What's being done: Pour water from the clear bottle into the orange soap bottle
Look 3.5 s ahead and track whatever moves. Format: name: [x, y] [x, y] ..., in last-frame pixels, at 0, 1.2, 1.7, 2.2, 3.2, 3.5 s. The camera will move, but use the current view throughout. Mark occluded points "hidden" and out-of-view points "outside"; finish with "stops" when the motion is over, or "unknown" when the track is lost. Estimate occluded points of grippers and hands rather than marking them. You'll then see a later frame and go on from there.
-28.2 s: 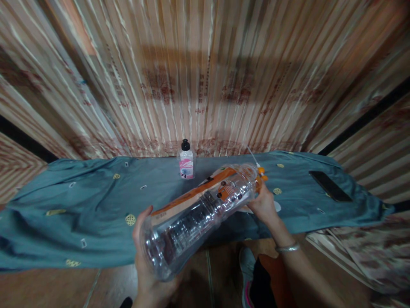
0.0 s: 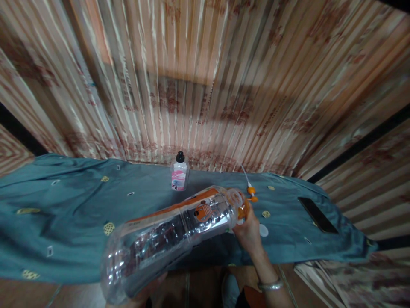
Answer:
large clear plastic bottle with orange label: hidden hidden [167, 237] [165, 233] [178, 220] [179, 218]

